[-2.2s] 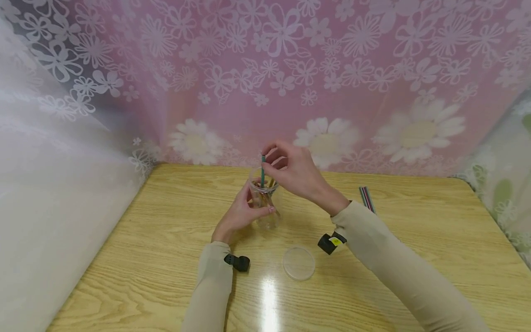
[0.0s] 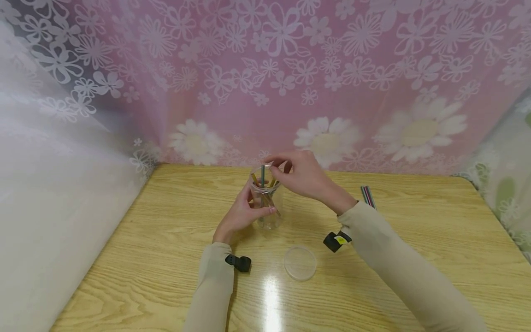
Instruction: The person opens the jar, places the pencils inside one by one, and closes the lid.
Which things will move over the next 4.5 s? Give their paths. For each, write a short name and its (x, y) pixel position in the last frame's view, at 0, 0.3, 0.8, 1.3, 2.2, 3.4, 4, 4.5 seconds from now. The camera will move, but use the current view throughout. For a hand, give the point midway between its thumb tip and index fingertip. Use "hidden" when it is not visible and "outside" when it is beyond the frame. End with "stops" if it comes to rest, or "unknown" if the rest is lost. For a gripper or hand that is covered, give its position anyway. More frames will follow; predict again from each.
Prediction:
teal blue pencil: (371, 198) (371, 198) (371, 198) (371, 198) (371, 198) (384, 218) (392, 216) (388, 201)
right hand: (273, 166) (289, 164) (329, 171) (360, 180) (377, 192) (382, 192) (392, 187) (398, 171)

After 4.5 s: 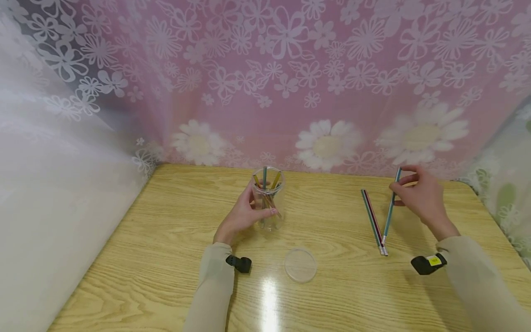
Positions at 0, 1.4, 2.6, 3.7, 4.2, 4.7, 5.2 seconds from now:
teal blue pencil: (392, 205) (370, 158) (336, 140) (296, 154) (287, 164) (276, 177) (269, 189)
right hand: (400, 175) (398, 131) (372, 117) (321, 132) (307, 143) (288, 156) (275, 168)

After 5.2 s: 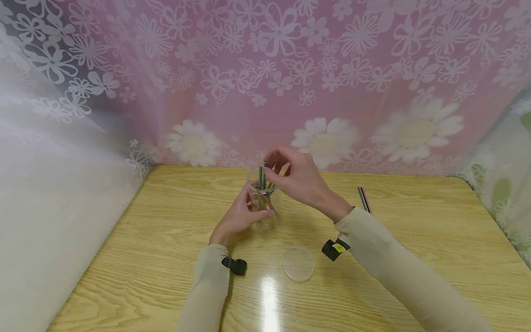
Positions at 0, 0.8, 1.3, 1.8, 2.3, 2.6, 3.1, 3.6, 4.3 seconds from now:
right hand: (270, 167) (267, 179) (264, 175) (287, 170) (325, 173) (341, 175) (362, 184) (375, 191) (370, 195)

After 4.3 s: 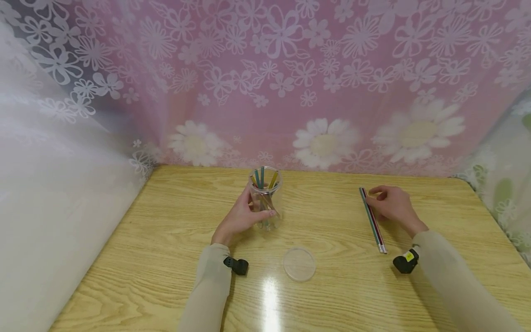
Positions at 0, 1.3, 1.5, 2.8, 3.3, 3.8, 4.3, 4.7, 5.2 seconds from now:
red striped pencil: (374, 219) (393, 219) (396, 218) (393, 182) (388, 172) (380, 162) (364, 155) (349, 148) (327, 144)
right hand: (371, 196) (396, 191) (401, 188) (420, 161) (421, 151) (416, 141) (402, 135) (386, 128) (364, 123)

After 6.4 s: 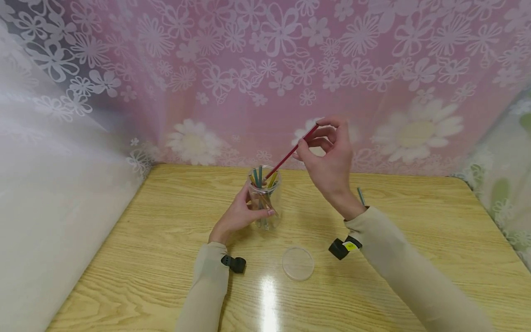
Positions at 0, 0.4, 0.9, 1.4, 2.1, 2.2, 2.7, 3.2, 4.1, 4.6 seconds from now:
red striped pencil: (290, 154) (279, 164) (272, 177) (268, 187) (267, 195) stops
green striped pencil: (362, 196) (362, 196) (362, 196) (362, 196) (362, 196) (362, 196) (362, 196) (362, 196) (362, 196) (370, 222)
right hand: (312, 134) (297, 142) (286, 157) (281, 169) (291, 173) (300, 174) (331, 178) (357, 183) (366, 191) (363, 196)

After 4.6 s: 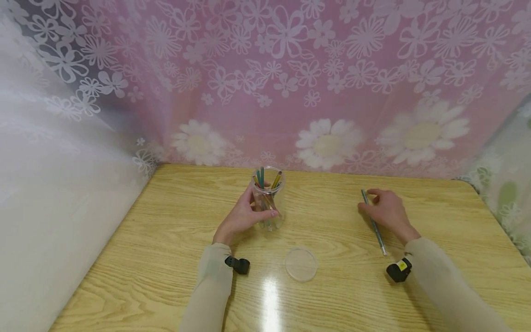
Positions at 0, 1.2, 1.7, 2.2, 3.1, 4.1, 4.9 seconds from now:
green striped pencil: (374, 222) (371, 225) (375, 222) (373, 210) (384, 178) (375, 150) (350, 137)
right hand: (367, 198) (371, 200) (382, 193) (395, 181) (411, 162) (412, 133) (386, 114)

